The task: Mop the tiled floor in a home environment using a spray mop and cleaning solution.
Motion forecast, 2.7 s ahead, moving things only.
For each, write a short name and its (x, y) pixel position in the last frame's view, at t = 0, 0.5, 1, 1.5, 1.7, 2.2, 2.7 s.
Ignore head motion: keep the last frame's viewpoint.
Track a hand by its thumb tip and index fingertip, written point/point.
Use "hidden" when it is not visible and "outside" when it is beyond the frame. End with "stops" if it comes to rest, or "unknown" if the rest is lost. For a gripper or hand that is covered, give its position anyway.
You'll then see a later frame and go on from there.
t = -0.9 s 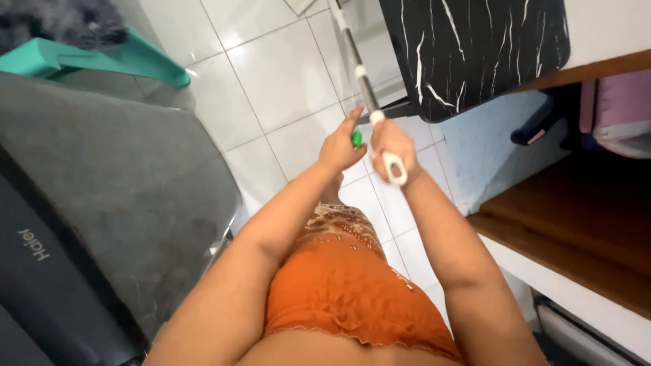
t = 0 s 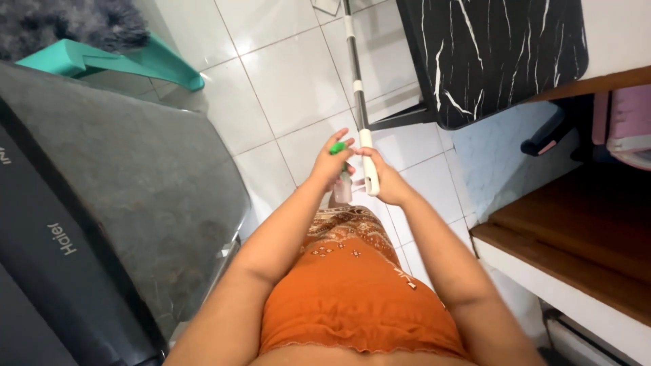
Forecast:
mop with metal and white handle: (358, 86) (371, 88) (370, 53) (376, 76) (377, 101) (371, 68) (368, 89)
clear spray bottle with green nozzle: (341, 171) (318, 168) (318, 169) (315, 179) (316, 177) (323, 181) (327, 180)
left hand: (355, 152)/(347, 129) (324, 138)/(317, 128) (323, 143)/(317, 134) (319, 154)/(312, 146) (320, 152)/(314, 144) (328, 156)/(323, 149) (335, 153)/(331, 144)
right hand: (368, 181)/(360, 153) (385, 191)/(399, 167) (390, 159)/(401, 128) (398, 184)/(403, 152) (405, 217)/(411, 183) (397, 178)/(403, 142) (401, 204)/(406, 167)

